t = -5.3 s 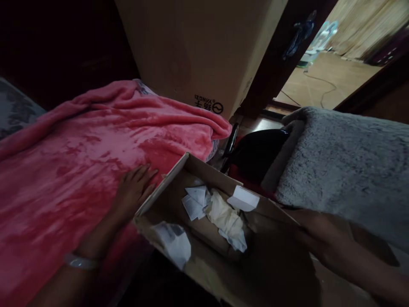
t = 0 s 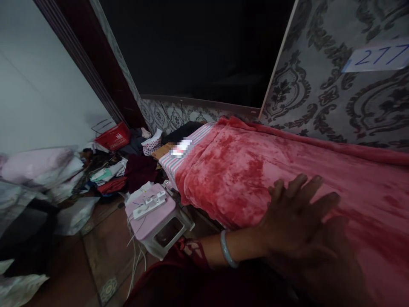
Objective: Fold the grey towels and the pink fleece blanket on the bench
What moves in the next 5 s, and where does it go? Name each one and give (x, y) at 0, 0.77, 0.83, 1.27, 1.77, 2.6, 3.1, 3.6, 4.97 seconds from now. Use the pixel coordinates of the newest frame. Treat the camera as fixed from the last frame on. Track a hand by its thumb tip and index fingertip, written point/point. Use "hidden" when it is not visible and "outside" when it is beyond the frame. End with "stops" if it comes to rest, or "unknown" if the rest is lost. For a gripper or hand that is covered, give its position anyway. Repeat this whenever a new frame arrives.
pink fleece blanket: (313, 188) (305, 189) (306, 189) (305, 189) (314, 196) (327, 205) (317, 204) (309, 200) (311, 197)
left hand: (349, 252)/(338, 197) (182, 173)/(177, 179) (179, 171)/(175, 178) (166, 174)/(167, 174) (189, 173)/(187, 179) (191, 158)/(187, 157) (211, 135)/(211, 133) (212, 132)/(209, 135) (210, 135)/(207, 136)

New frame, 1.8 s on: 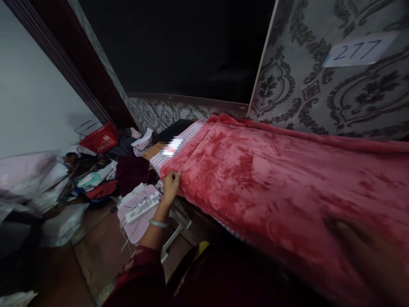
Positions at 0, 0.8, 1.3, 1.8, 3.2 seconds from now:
pink fleece blanket: (300, 188) (312, 196) (304, 195) (296, 192) (298, 188)
left hand: (181, 173)/(179, 180) (183, 158)/(178, 157) (202, 133)/(202, 131) (203, 131)/(200, 134) (201, 134)/(198, 134)
right hand: (337, 221)/(325, 221) (328, 222)/(319, 218) (332, 224)/(321, 219) unknown

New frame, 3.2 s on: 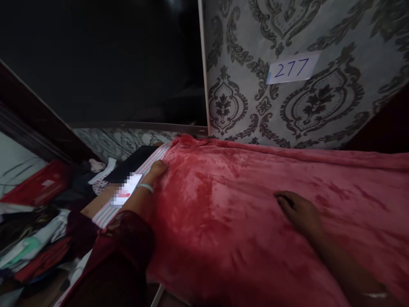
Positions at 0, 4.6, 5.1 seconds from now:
pink fleece blanket: (281, 213) hidden (311, 259)

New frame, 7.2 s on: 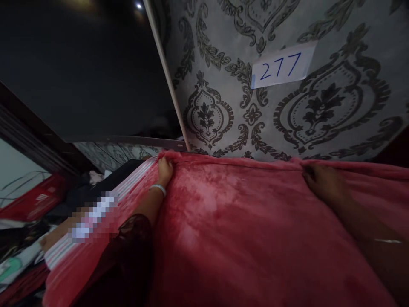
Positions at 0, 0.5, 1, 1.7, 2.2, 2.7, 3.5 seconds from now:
pink fleece blanket: (256, 235) (257, 229) (252, 230) (252, 230) (268, 260) (313, 301) (283, 255)
right hand: (304, 170)/(302, 167) (302, 169)/(301, 165) (282, 178)/(278, 167) (276, 183)/(272, 172) (276, 215)/(269, 200) outside (274, 245)/(272, 241)

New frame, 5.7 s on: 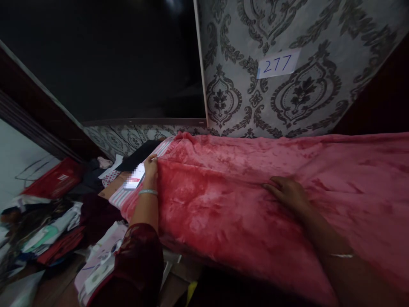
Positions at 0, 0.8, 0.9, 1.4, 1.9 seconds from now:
pink fleece blanket: (268, 196) (282, 198) (275, 196) (254, 186) (263, 187)
left hand: (158, 156)/(160, 155) (227, 176)/(228, 166) (244, 183)/(245, 171) (242, 170)/(241, 172) (244, 169)/(242, 171)
right hand: (263, 182)/(275, 191) (262, 181)/(270, 187) (262, 180)/(268, 184) (290, 182)/(289, 180) (398, 190)/(383, 189)

